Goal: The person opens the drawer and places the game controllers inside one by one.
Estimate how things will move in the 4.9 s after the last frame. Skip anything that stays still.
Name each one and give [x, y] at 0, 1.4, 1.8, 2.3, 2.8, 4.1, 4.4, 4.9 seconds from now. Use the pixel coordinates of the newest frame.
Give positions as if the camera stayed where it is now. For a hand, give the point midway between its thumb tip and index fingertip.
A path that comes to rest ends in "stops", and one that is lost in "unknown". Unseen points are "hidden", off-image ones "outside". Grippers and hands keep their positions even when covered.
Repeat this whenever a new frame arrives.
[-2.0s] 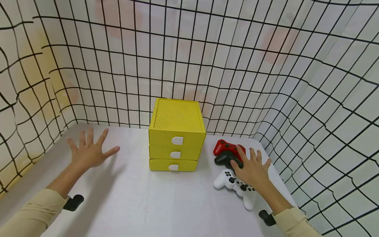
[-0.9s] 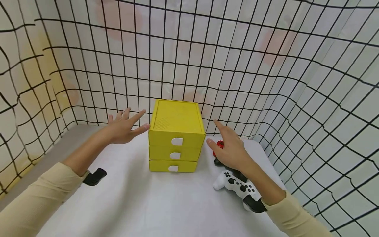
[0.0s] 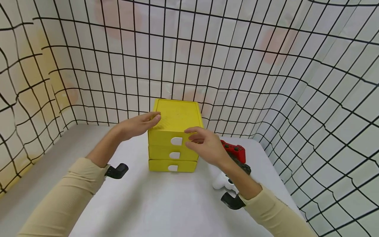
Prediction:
yellow drawer with white handle: [176, 140] [175, 139] [175, 144] [175, 156] [175, 166] stops
right hand: [188, 137] [183, 140] [183, 147] [184, 162] [185, 173] [217, 155] [229, 162] [242, 177]

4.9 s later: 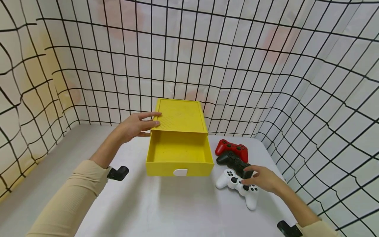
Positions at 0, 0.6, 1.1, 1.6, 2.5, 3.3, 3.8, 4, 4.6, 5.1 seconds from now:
white game controller: [239, 185] [239, 185] [238, 184] [238, 183] [242, 158] [238, 131] [223, 126] [215, 126] [198, 132] [191, 136]
right hand: [245, 176] [245, 183] [243, 185] [245, 184] [250, 161] [245, 132] [229, 128] [224, 129] [207, 134] [199, 138]

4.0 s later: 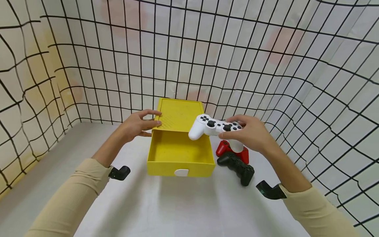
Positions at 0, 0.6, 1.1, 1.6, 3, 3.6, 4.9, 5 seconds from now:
white game controller: [217, 127] [200, 132] [193, 137] [190, 142] [182, 145] stops
right hand: [226, 129] [209, 134] [201, 139] [197, 143] [188, 145] stops

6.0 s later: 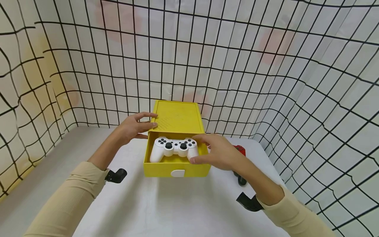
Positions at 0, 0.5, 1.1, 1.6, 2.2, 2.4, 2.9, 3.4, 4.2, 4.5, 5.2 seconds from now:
yellow drawer with white handle: [177, 166] [177, 166] [176, 161] [176, 158] [177, 151] [177, 149] [177, 146] [177, 143] stops
right hand: [194, 149] [199, 154] [200, 147] [199, 144] [199, 141] [199, 140] [200, 138] stops

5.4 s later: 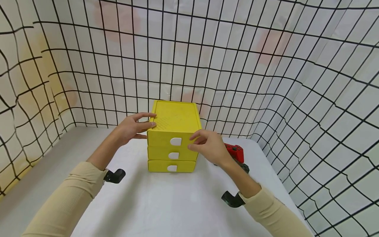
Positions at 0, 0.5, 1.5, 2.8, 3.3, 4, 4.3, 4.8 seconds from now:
yellow drawer with white handle: [174, 155] [174, 155] [173, 154] [173, 160] [173, 165] [173, 176] stops
right hand: [192, 143] [183, 153] [180, 155] [181, 162] [181, 170] [182, 182] [182, 185] [182, 187]

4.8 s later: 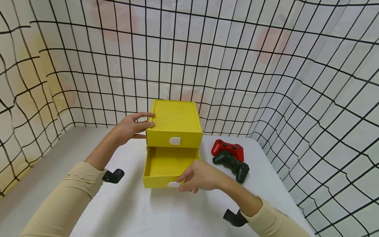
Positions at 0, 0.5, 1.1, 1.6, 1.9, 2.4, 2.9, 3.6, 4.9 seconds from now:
right hand: [181, 187] [192, 176] [216, 153] [234, 154] [239, 157] [242, 159] [239, 163] stops

